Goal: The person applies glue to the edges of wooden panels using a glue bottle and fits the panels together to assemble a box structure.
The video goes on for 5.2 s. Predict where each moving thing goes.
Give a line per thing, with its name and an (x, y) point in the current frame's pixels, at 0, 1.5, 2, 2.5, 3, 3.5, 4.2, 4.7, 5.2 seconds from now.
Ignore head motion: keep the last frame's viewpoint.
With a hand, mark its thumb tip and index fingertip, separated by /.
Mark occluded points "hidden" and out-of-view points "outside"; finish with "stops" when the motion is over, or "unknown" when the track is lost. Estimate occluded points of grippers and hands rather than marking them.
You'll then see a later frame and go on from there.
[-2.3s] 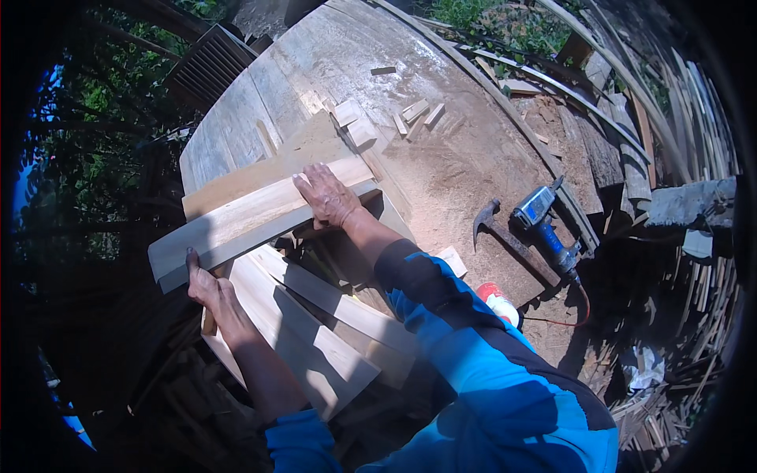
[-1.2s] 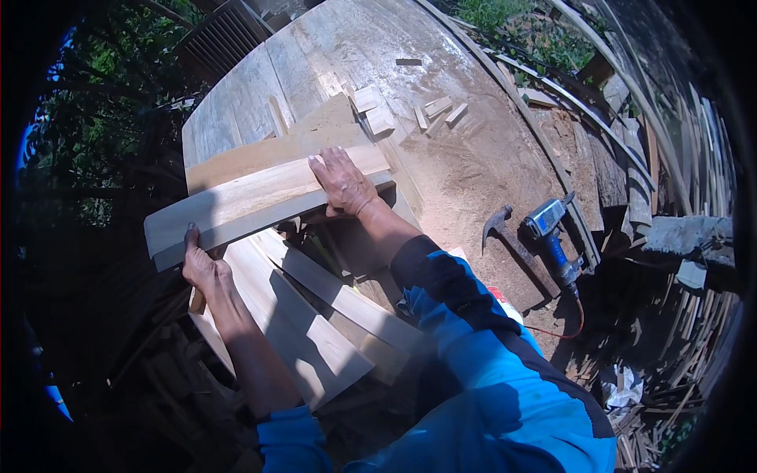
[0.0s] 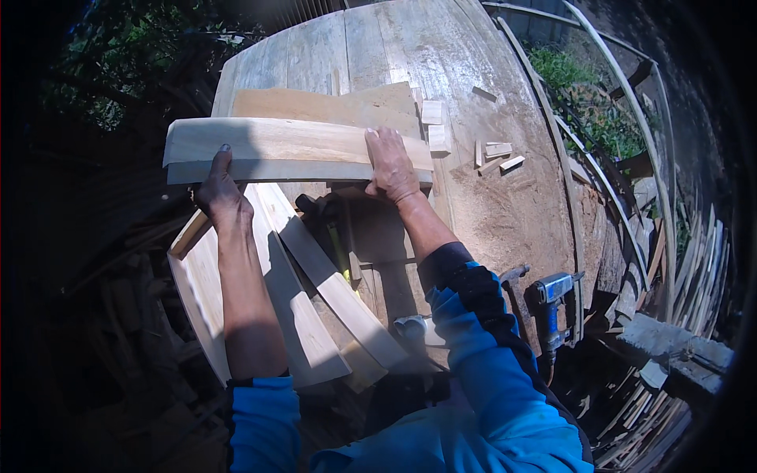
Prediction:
light wooden plank: (298, 142) (311, 177) (311, 177) (309, 177) (304, 157) (302, 151) (308, 146) (310, 141) (301, 142)
angled wooden saw jig: (331, 112) (362, 143) (361, 141) (360, 139) (344, 124) (341, 117) (351, 115) (360, 114) (349, 111)
left hand: (223, 149)/(220, 145) (212, 184)/(211, 183) (212, 184)/(211, 183) (213, 185)/(210, 183) (224, 168)/(213, 162) (224, 160)/(215, 155) (219, 148)/(215, 146) (208, 147)/(207, 147) (206, 146)/(202, 145)
right hand: (368, 184)/(371, 130) (358, 215)/(368, 159) (360, 217)/(369, 160) (360, 217)/(369, 158) (366, 203)/(371, 145) (367, 194)/(371, 137) (359, 187)/(369, 131) (351, 182)/(363, 128) unknown

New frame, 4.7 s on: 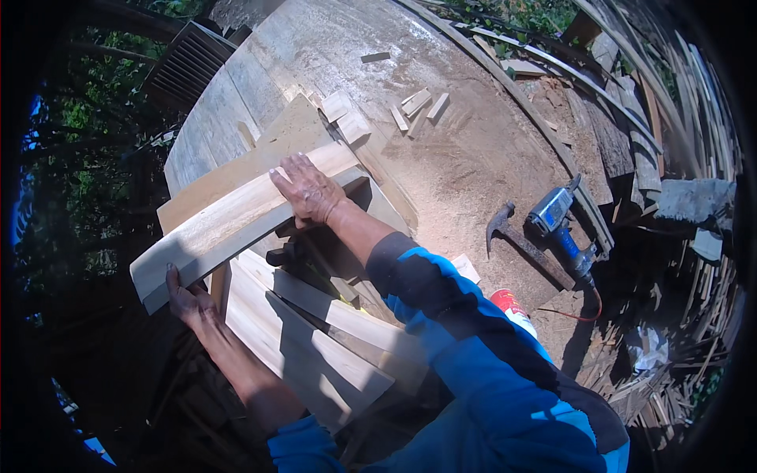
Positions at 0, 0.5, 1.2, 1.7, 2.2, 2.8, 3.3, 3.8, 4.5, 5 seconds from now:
light wooden plank: (240, 210) (240, 211) (237, 209) (235, 205) (229, 200) (226, 191) (219, 199) (256, 255) (243, 260) (112, 302)
angled wooden saw jig: (266, 160) (263, 159) (262, 157) (260, 154) (254, 149) (248, 143) (227, 164) (254, 220) (288, 252) (288, 252)
left hand: (170, 266)/(172, 264) (169, 265)/(169, 264) (168, 264)/(168, 263) (166, 258)/(167, 257) (165, 249)/(167, 248) (167, 239)/(166, 236) (172, 239)/(167, 238) (216, 295)/(231, 298) (213, 306)/(216, 287) outside/(177, 430)

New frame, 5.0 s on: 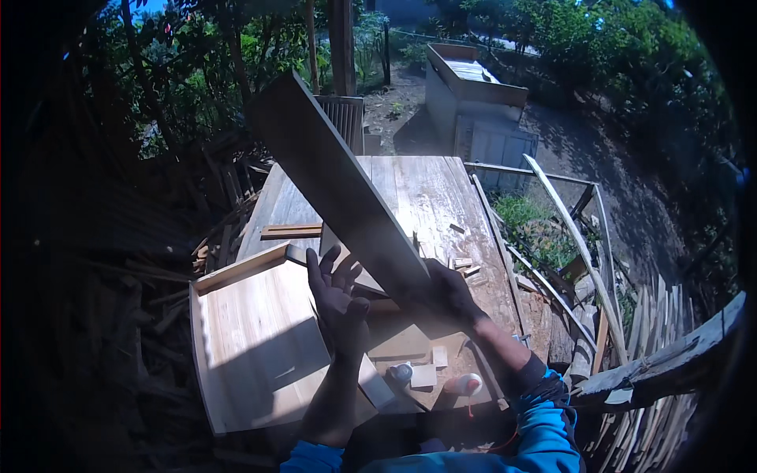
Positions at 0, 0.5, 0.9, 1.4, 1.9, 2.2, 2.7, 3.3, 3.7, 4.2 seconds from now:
light wooden plank: (349, 195) (246, 408) outside outside (349, 472) (315, 463) (306, 406) (289, 422) (262, 434) (246, 439)
left hand: (347, 298)/(294, 264) (218, 378)/(218, 364) (220, 446)/(236, 440) (251, 466)/(266, 454) (319, 458)/(332, 445) (293, 458)/(308, 439) (244, 439)/(244, 437) (257, 413)/(284, 398) (248, 422)/(252, 412) (249, 433)/(248, 427)
right hand: (398, 296)/(399, 280) (613, 400)/(610, 397) (614, 397)/(607, 398) (594, 391)/(588, 391) (463, 458)/(449, 421) outside/(374, 452) (364, 430)/(339, 436) (359, 426)/(321, 446) (355, 428)/(348, 436) (351, 444)/(340, 434)

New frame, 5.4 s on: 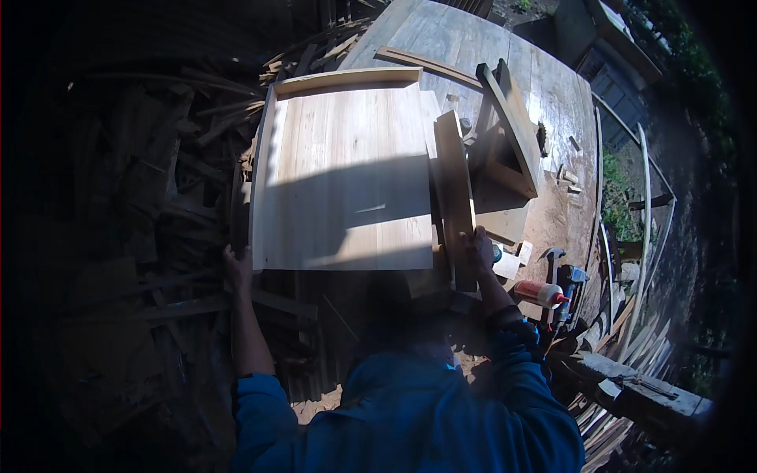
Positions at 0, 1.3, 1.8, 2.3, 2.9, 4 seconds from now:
light wooden plank: (455, 199) (546, 332) stops
wooden box panel with raised sides: (343, 175) (281, 253) (304, 284) (317, 202) (324, 159) (364, 159)
left hand: (249, 250)/(228, 247) (153, 348)/(156, 332) (148, 336)/(145, 328) (117, 157)/(121, 167) (188, 206)/(149, 164) (158, 182)/(154, 159)
right hand: (461, 234)/(473, 233) (468, 273)/(456, 268) (517, 351)/(491, 339) (499, 257)/(493, 234) (504, 283)/(507, 274) unknown

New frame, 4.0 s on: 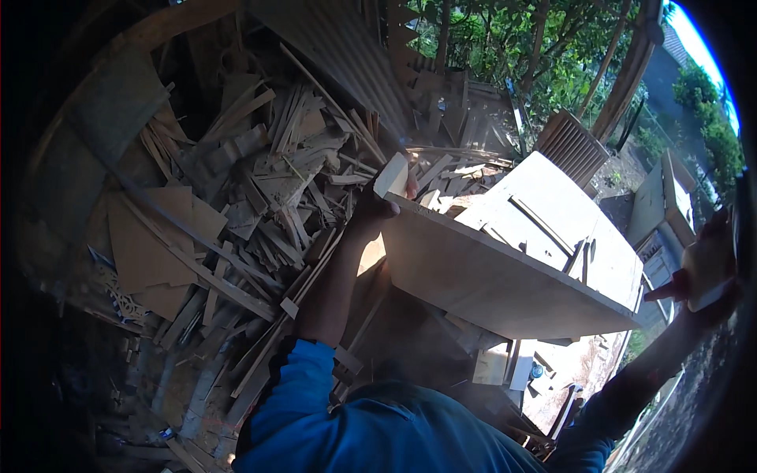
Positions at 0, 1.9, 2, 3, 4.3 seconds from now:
wooden box panel with raised sides: (491, 272) (475, 255) (466, 251) (485, 251) (467, 248)
glue bottle with red nozzle: (706, 270) (399, 95) (407, 96) (433, 94) (458, 70)
left hand: (378, 205)/(378, 186) (378, 164)/(401, 151) (366, 157)/(399, 153) (385, 159)/(385, 146) (399, 165)/(411, 152)
right hand: (708, 238)/(695, 203) (407, 45)/(430, 28) (407, 46)/(427, 29) (438, 57)/(447, 39) (443, 68)/(449, 59)

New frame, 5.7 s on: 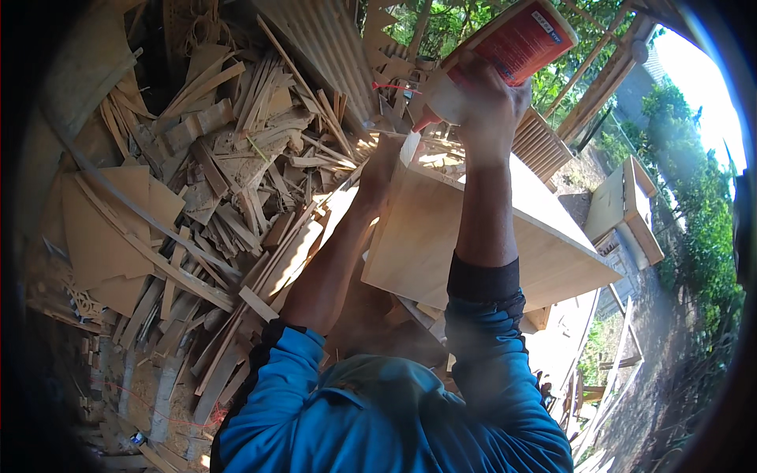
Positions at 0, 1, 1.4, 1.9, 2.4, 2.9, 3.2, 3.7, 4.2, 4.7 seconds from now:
glue bottle with red nozzle: (499, 61) (494, 64) (492, 61) (493, 60) (493, 64) (500, 74) (504, 82) (510, 95) (509, 99) (504, 93)
left hand: (401, 140)/(413, 140) (416, 159)/(414, 146) (419, 160)/(414, 145) (422, 163)/(417, 145) (390, 136)/(418, 146) (387, 134)/(419, 147) (388, 138)/(416, 151) (401, 140)/(420, 159) (381, 135)/(413, 153) (415, 159)/(413, 167)
right hand: (473, 54)/(484, 51) (470, 61)/(479, 50) (466, 56)/(478, 47) (476, 55)/(480, 45) (469, 60)/(481, 47) (476, 68)/(490, 60) (484, 72)/(492, 63) (483, 87)/(492, 78) (497, 92)/(488, 82) (490, 86)/(491, 76)

